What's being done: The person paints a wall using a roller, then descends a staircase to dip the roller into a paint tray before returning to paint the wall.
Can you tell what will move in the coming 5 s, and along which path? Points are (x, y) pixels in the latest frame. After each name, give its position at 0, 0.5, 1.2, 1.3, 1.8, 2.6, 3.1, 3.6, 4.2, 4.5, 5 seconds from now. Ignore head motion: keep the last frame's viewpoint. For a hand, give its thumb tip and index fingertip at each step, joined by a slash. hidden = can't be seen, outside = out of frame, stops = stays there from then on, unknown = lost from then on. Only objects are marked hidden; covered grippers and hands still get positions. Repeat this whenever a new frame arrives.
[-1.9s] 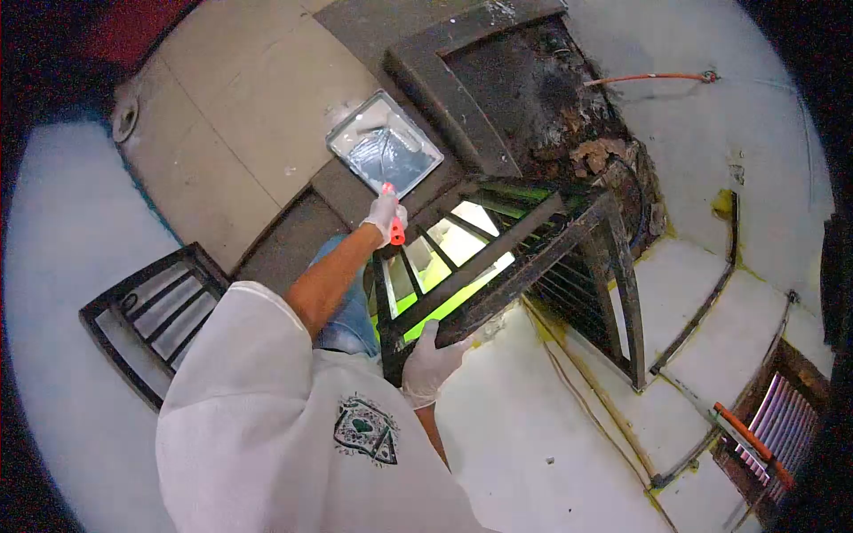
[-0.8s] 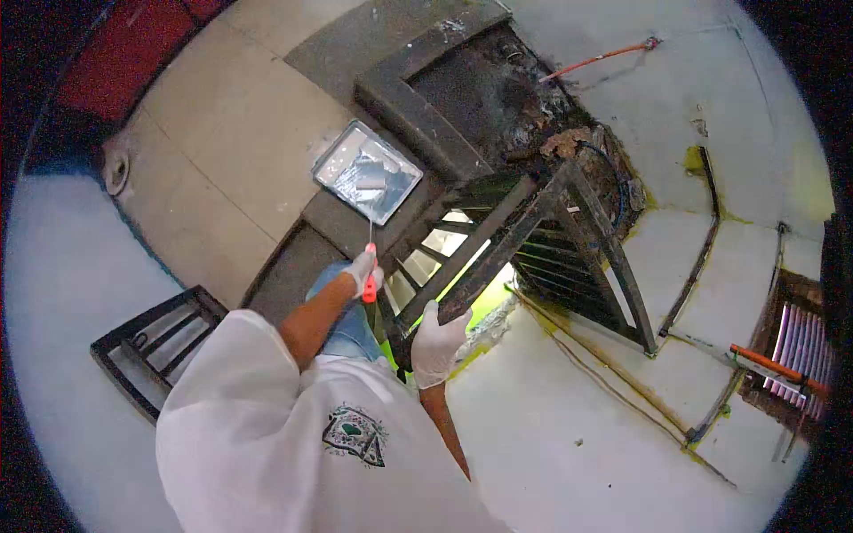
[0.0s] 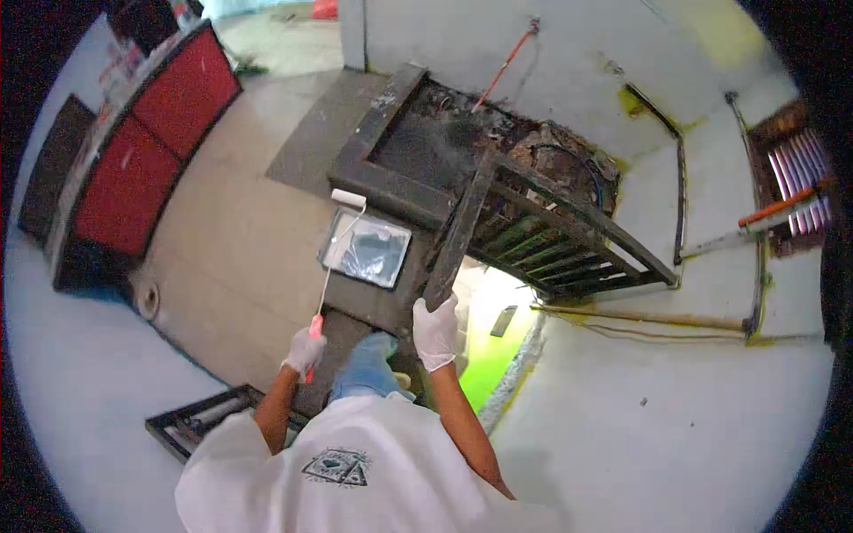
long paint roller with orange handle: (327, 280) (404, 180) (528, 474) (523, 479) (483, 455) (456, 435) (471, 436) (483, 447) (522, 475) (510, 482) (497, 474)
left hand: (324, 339)/(320, 343) (263, 297)/(264, 295) (475, 356)/(478, 356) (488, 358)/(491, 354) (490, 403)/(493, 392) (469, 418)/(467, 407) (488, 405)/(489, 396) (508, 411)/(512, 406) (555, 420)/(559, 417) (548, 423)/(550, 415) (526, 424)/(529, 416)
right hand: (423, 299)/(443, 292) (455, 311)/(458, 291) (542, 475)/(535, 461) (536, 483)/(528, 469) (482, 467)/(484, 459) (453, 453)/(455, 443) (461, 449)/(462, 447) (464, 469)/(466, 465) (493, 511)/(497, 506) (482, 512)/(485, 507) (480, 495)/(481, 492)

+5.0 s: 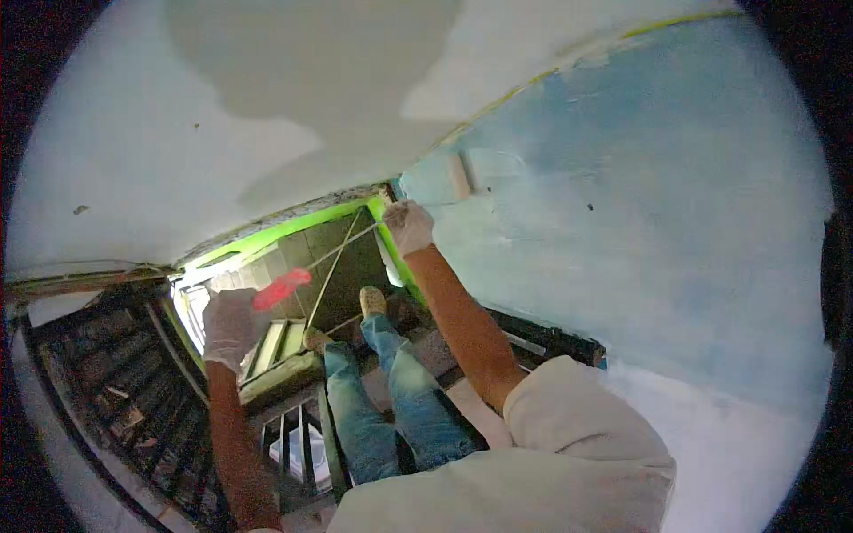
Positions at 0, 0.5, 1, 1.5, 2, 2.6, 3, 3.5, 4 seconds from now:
long paint roller with orange handle: (363, 233) (398, 254) (353, 241) (381, 239) (358, 277) (383, 237) (429, 251) (432, 269) (404, 268)
left hand: (267, 306)/(256, 306) (277, 343)/(267, 344) (264, 320)/(247, 305) (230, 324)/(222, 306) (256, 364)/(242, 360) (243, 313)/(230, 307) (231, 338)/(225, 329) (261, 367)/(245, 358) (257, 381)/(250, 385)
right hand: (408, 198)/(402, 204) (458, 211)/(446, 216) (400, 200)/(393, 202) (461, 199)/(448, 203) (406, 236)/(398, 242) (444, 207)/(434, 214) (520, 219)/(503, 223) (498, 231)/(485, 233) (476, 218)/(459, 224)

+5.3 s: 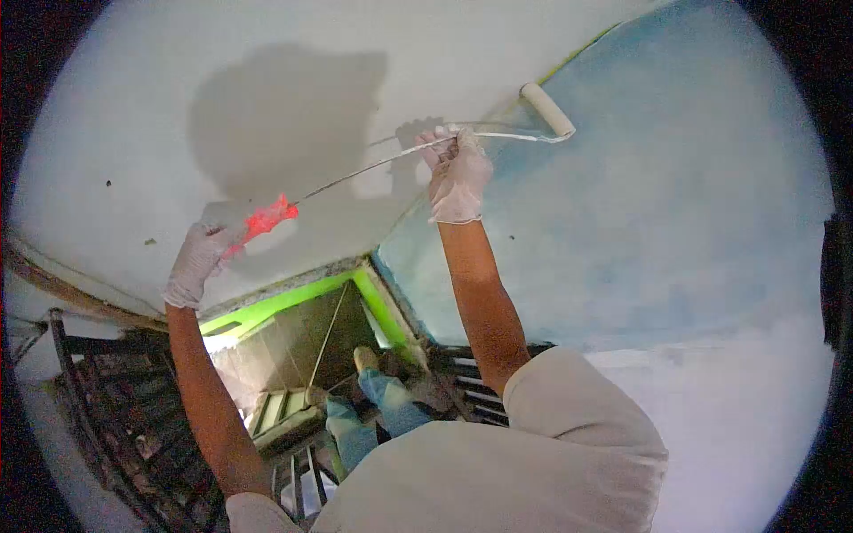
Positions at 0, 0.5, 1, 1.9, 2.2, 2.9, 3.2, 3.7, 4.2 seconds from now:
long paint roller with orange handle: (393, 157) (390, 178) (354, 248) (403, 152) (435, 136) (552, 74) (393, 213) (540, 210) (476, 305)
left hand: (238, 226)/(233, 239) (257, 254)/(256, 267) (253, 307)/(249, 321) (258, 239)/(256, 255) (259, 241)/(260, 260) (308, 200)/(310, 216) (270, 298)/(272, 308) (312, 293)/(310, 308) (347, 378)/(340, 386)
right hand: (464, 131)/(450, 130) (436, 156)/(423, 157) (382, 227)/(372, 232) (466, 124)/(454, 124) (487, 112)/(474, 110) (601, 64)/(589, 63) (425, 195)/(415, 195) (602, 226)/(578, 222) (513, 296)/(496, 299)

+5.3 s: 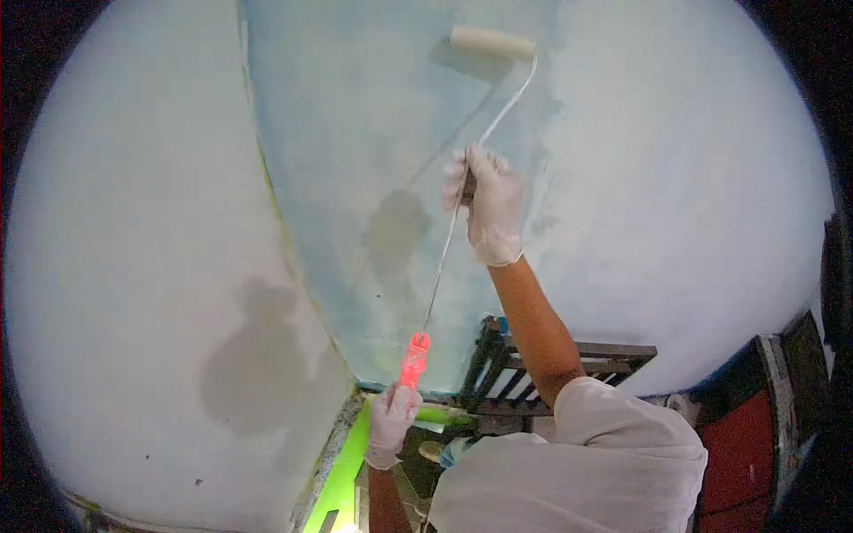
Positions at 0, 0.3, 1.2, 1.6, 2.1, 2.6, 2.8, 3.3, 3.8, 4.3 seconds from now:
long paint roller with orange handle: (456, 213) (445, 358) (426, 384) (469, 387) (562, 264) (484, 358) (510, 314) (580, 258) (465, 360) (434, 414)
left hand: (402, 387)/(412, 400) (419, 465)/(425, 479) (406, 479)/(409, 494) (424, 480)/(427, 492) (486, 401)/(483, 411) (433, 459)/(432, 474) (452, 418)/(452, 430) (524, 395)/(525, 388) (441, 456)/(442, 451) (413, 507)/(414, 514)
right hand: (473, 149)/(458, 165) (449, 330)/(445, 344) (433, 347)/(429, 359) (479, 358)/(472, 368) (577, 226)/(561, 234) (493, 327)/(483, 337) (526, 269)/(515, 279) (591, 204)/(572, 211) (472, 324)/(464, 337) (437, 386)/(433, 398)

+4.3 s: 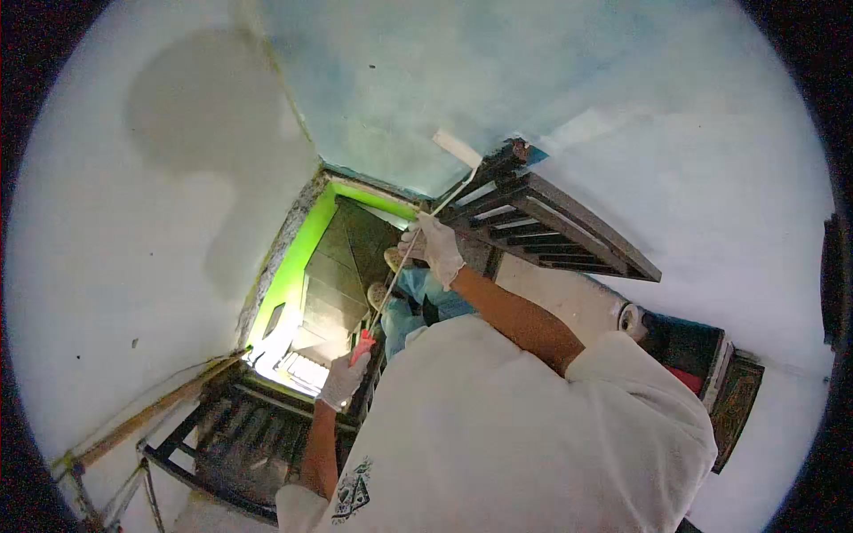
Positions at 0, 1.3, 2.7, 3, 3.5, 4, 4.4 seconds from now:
long paint roller with orange handle: (411, 247) (597, 109) (463, 169) (490, 103) hidden (504, 17) (409, 191)
left hand: (367, 357)/(366, 362) (482, 259)/(473, 284) (401, 294)/(405, 308) (408, 274)/(410, 291) (466, 153)/(463, 143) (410, 226)/(404, 217) (362, 297)/(366, 318)
right hand: (424, 215)/(415, 228) (617, 102)/(592, 108) (465, 179)/(443, 183) (484, 117)/(460, 125) unknown

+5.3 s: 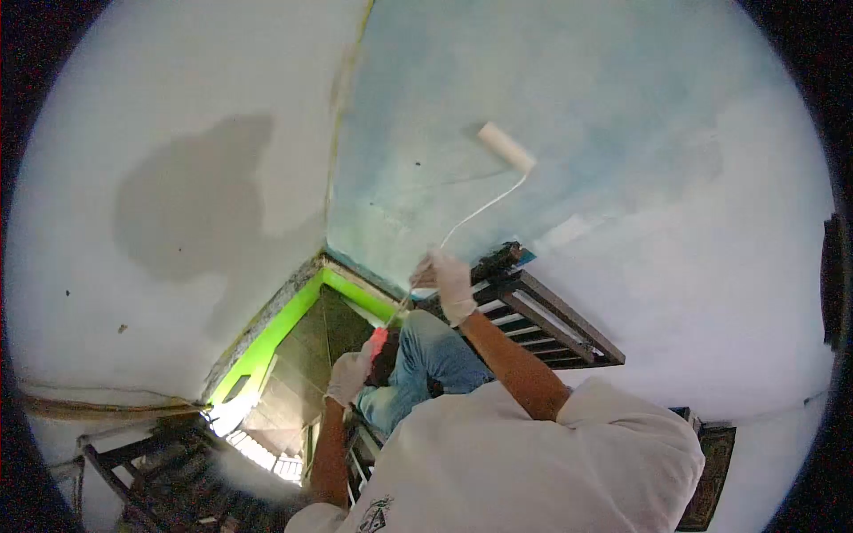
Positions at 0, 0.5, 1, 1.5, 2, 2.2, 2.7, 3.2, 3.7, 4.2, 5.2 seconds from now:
long paint roller with orange handle: (432, 260) (436, 255) (376, 296) (347, 315) (353, 288) (359, 284) (367, 307) (387, 247) (369, 306) (372, 292) (377, 301)
left hand: (374, 359)/(372, 353) (357, 370)/(351, 372) (322, 384)/(322, 372) (314, 384)/(311, 407) (300, 375)/(300, 394) (301, 381)/(304, 400) (331, 366)/(325, 385) (325, 359)/(327, 379) (317, 387)/(319, 405) (309, 365)/(305, 395) (325, 387)/(315, 399)
right hand: (435, 248)/(425, 262) (445, 241)/(426, 254) (397, 258)/(382, 269) (356, 294)/(349, 303) (375, 248)/(366, 259) (380, 247)/(370, 257) (386, 278)/(383, 286) (417, 197)/(404, 212) (388, 279)/(380, 288) (397, 264)/(388, 274) (400, 266)/(396, 275)

